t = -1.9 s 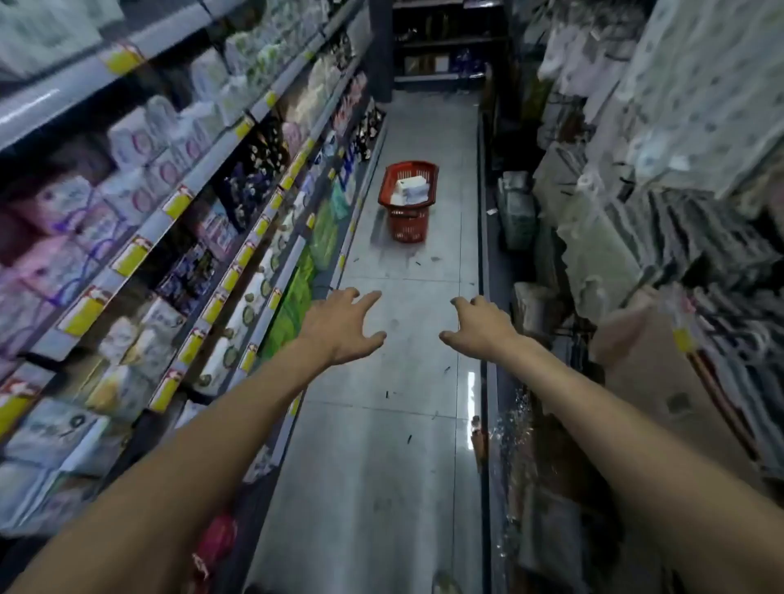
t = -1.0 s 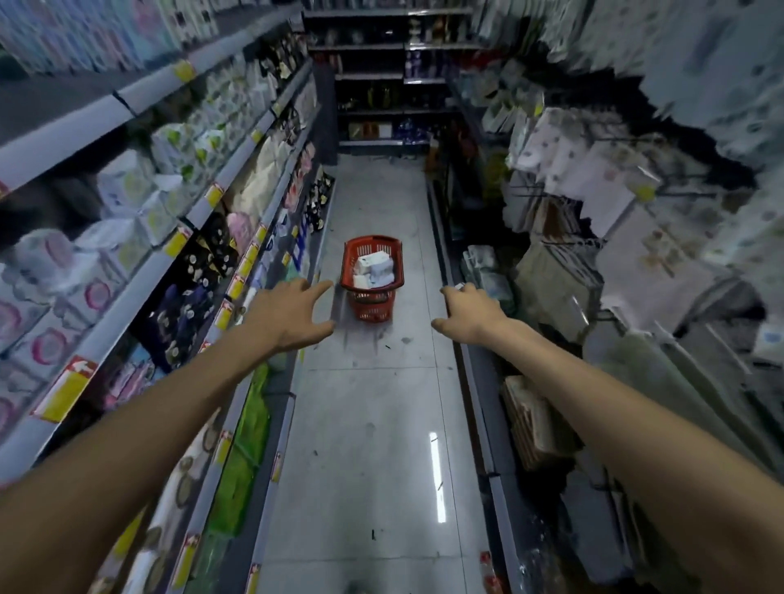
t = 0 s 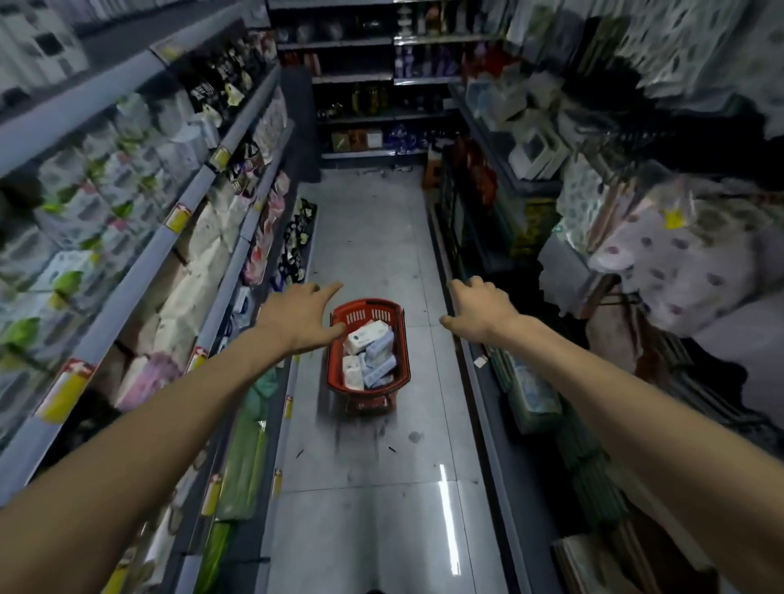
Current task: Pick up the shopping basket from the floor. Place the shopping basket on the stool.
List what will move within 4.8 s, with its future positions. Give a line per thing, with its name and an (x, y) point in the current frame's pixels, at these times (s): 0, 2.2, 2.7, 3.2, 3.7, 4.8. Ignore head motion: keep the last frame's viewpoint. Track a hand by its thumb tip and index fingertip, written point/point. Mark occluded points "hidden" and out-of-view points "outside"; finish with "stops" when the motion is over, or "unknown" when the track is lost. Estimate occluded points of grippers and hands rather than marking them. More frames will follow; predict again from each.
red shopping basket: (369, 353) (364, 341) (367, 349) (361, 374) (340, 389) outside
white wet wipes pack: (353, 372) (349, 365) (350, 372) (336, 393) (309, 440) outside
white wet wipes pack: (365, 336) (362, 327) (366, 335) (360, 356) (332, 365) outside
gray wet wipes multipack: (380, 347) (375, 340) (378, 348) (373, 368) (356, 385) outside
left hand: (351, 325)/(338, 279) (364, 379)/(366, 389) (350, 390)/(356, 398) unknown
right hand: (440, 318)/(454, 283) (361, 311)/(359, 300) (371, 311)/(375, 310) (371, 315)/(371, 316) (333, 318)/(337, 320) outside

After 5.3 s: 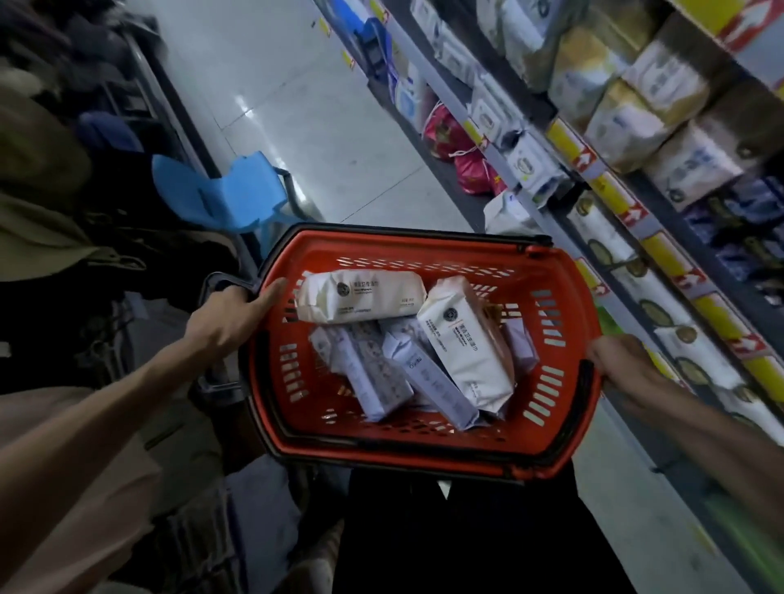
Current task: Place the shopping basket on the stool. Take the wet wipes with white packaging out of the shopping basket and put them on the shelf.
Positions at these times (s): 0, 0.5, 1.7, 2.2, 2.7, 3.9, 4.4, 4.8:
red shopping basket: (420, 352) (331, 214) outside (288, 30) (314, 64) (340, 106) (332, 105) (332, 103)
white wet wipes pack: (360, 296) (290, 173) outside outside (319, 35) (343, 79) (333, 78) (335, 80)
white wet wipes pack: (466, 343) (378, 219) (291, 11) (317, 67) (333, 89) (359, 125) (350, 121) (351, 119)
gray wet wipes multipack: (431, 378) (355, 256) (266, 43) (292, 75) (315, 97) (347, 131) (341, 125) (340, 126)
left hand: (286, 281)/(259, 323) (225, 155)/(215, 203) outside unknown
right hand: (599, 368)/(612, 355) (485, 222)/(479, 205) (368, 52)/(356, 35) (330, 70)/(322, 64) (355, 108)/(353, 111) (386, 138)/(388, 150) (362, 138)/(384, 143) (356, 124)/(373, 125)

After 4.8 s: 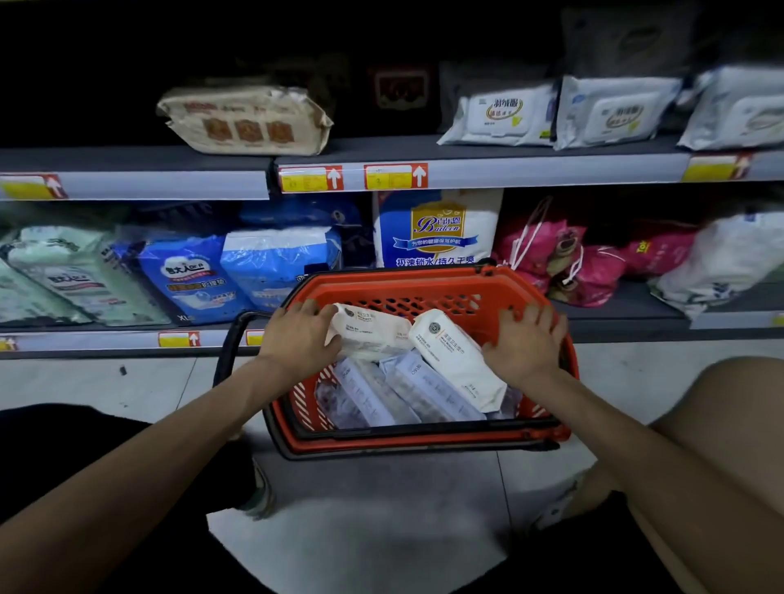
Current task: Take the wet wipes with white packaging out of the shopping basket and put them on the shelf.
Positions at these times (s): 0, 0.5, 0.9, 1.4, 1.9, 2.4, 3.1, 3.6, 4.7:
white wet wipes pack: (368, 332) (360, 331) (366, 329) (367, 324) (364, 284) (380, 248) (404, 246) (394, 247) (356, 209)
left hand: (341, 335)/(332, 306) (366, 324)/(367, 282) (353, 350)/(358, 299) (360, 336)/(365, 295) (372, 274)/(353, 254) (359, 226)/(356, 230) (327, 215)/(364, 252) (343, 237)/(358, 242) (291, 235)/(291, 174)
right hand: (486, 347)/(507, 321) (427, 338)/(425, 315) (429, 364)/(430, 321) (427, 357)/(428, 323) (429, 301)/(434, 293) (450, 222)/(413, 268) (447, 230)/(442, 227) (424, 272)/(450, 191) (417, 250)/(428, 150)

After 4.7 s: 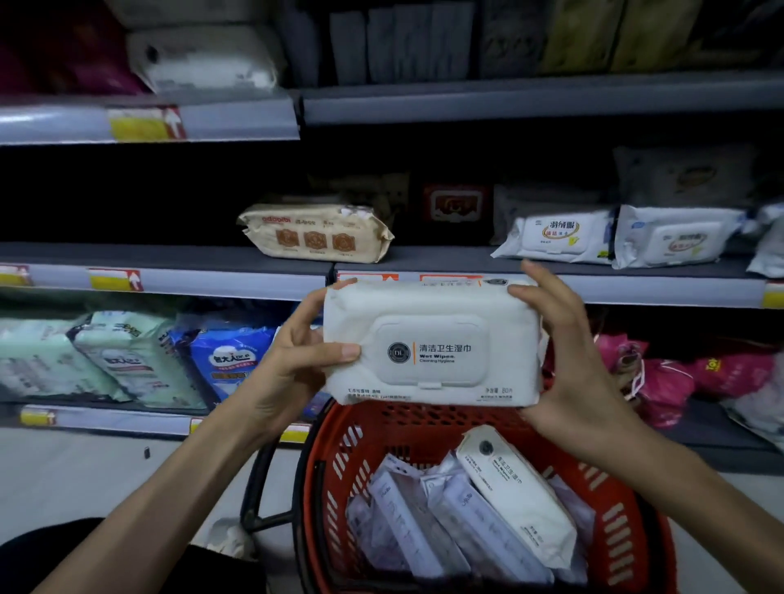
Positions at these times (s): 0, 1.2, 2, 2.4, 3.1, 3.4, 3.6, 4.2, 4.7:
white wet wipes pack: (431, 343) outside (165, 39) (167, 57) stops
white wet wipes pack: (516, 496) (516, 496) (516, 496) (516, 496) (516, 496) (507, 478) (505, 478) (525, 455) (504, 401)
left hand: (359, 361)/(359, 294) (83, 17)/outside (159, 85)/(97, 36) (334, 130)/(283, 51) (455, 409)/(444, 370) (456, 417)/(454, 395) (456, 414)/(459, 404) (452, 413)/(458, 411) (449, 366)/(458, 410)
right hand: (486, 379)/(507, 287) (193, 7)/outside (251, 65)/outside (342, 101)/outside (499, 456)/(507, 405) (503, 495)/(515, 440) (496, 507)/(515, 439) (523, 470)/(533, 438) (516, 428)/(522, 383)

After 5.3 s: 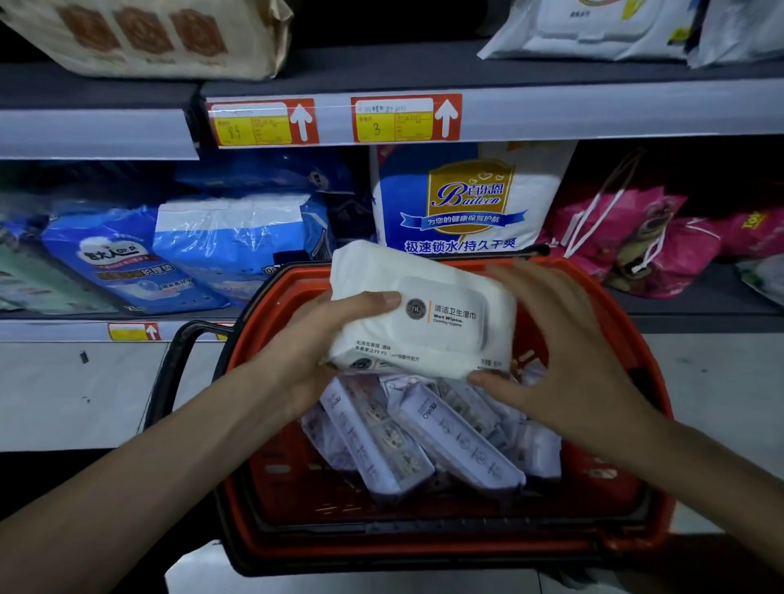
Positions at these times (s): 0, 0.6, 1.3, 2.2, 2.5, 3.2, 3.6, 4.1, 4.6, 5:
white wet wipes pack: (423, 312) (436, 282) (452, 279) (391, 164) outside hidden hidden hidden hidden hidden
left hand: (399, 305)/(397, 298) (372, 304)/(396, 263) (366, 338)/(386, 240) (224, 171)/(269, 185) outside unknown
right hand: (473, 377)/(490, 269) (490, 339)/(545, 210) (525, 330)/(581, 206) (524, 153)/(496, 146) unknown

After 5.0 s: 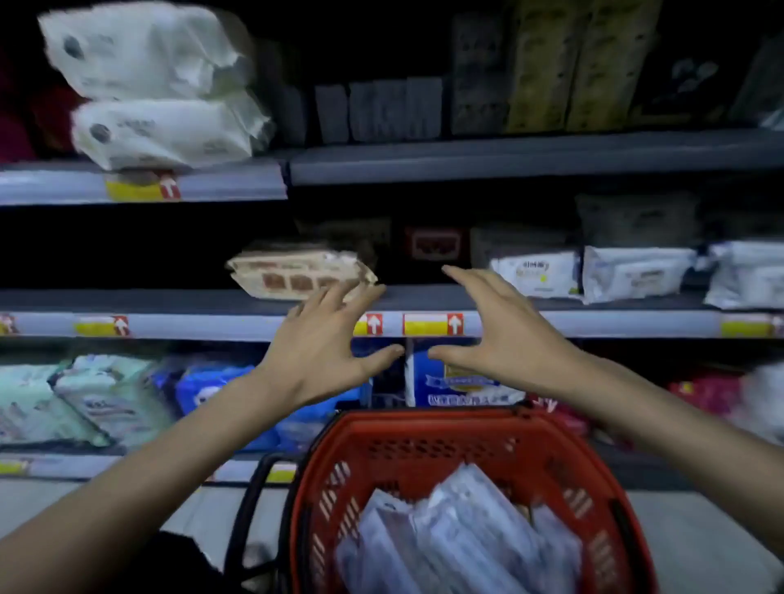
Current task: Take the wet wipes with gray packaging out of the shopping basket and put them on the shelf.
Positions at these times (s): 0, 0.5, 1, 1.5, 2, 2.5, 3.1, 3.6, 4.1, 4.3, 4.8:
gray wet wipes multipack: (463, 551) (463, 551) (471, 542) (465, 463) (467, 430) (451, 416) (438, 402) (412, 384) (425, 333) (407, 275) (357, 94)
left hand: (400, 344)/(381, 283) (433, 494)/(425, 441) (442, 504)/(434, 481) (405, 418)/(416, 448) (438, 439)/(436, 436) (426, 428)/(427, 423) (394, 376)/(406, 379) (350, 351)/(386, 366) (398, 358)/(397, 326) (381, 304)/(376, 269) (361, 176)/(337, 97)
right hand: (427, 345)/(446, 260) (460, 553)/(471, 511) (478, 582)/(487, 552) (474, 479)/(472, 453) (501, 443)/(477, 430) (492, 433)/(507, 404) (506, 410)/(473, 396) (457, 442)/(454, 393) (442, 407)/(447, 344) (420, 358)/(427, 287) (367, 168)/(377, 119)

